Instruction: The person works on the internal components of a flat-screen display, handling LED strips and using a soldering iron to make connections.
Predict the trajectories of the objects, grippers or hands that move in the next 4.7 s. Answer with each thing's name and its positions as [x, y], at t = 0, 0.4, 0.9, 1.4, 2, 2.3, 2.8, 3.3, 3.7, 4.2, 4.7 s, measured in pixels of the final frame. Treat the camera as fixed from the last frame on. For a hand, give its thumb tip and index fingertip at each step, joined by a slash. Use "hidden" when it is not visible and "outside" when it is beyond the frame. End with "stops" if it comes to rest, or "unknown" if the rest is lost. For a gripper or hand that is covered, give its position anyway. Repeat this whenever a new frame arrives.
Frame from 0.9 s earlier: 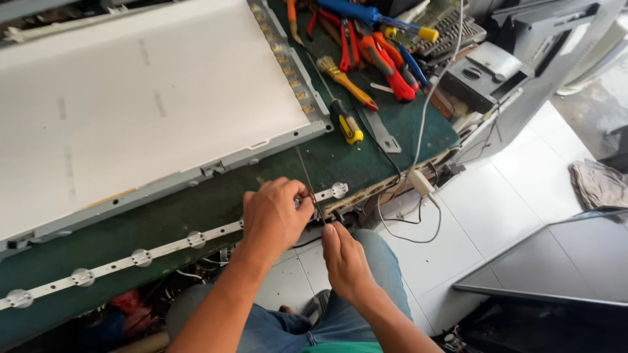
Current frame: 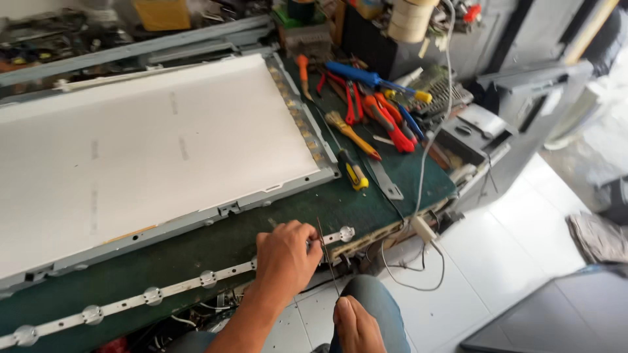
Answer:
thin hacksaw blade: [329, 259] [328, 247] [315, 220] [327, 255] [325, 239] [316, 221] [323, 239] [319, 211] [311, 210] [325, 243] [318, 239]
right hand: [340, 308]/[341, 323] [343, 290]/[343, 306] [337, 267]/[337, 291] [343, 294]/[348, 317] [346, 281]/[348, 312] [337, 267]/[337, 295] [342, 282]/[344, 309] [333, 278]/[334, 292] [334, 260]/[336, 283] [342, 288]/[344, 313] [322, 288]/[329, 312]

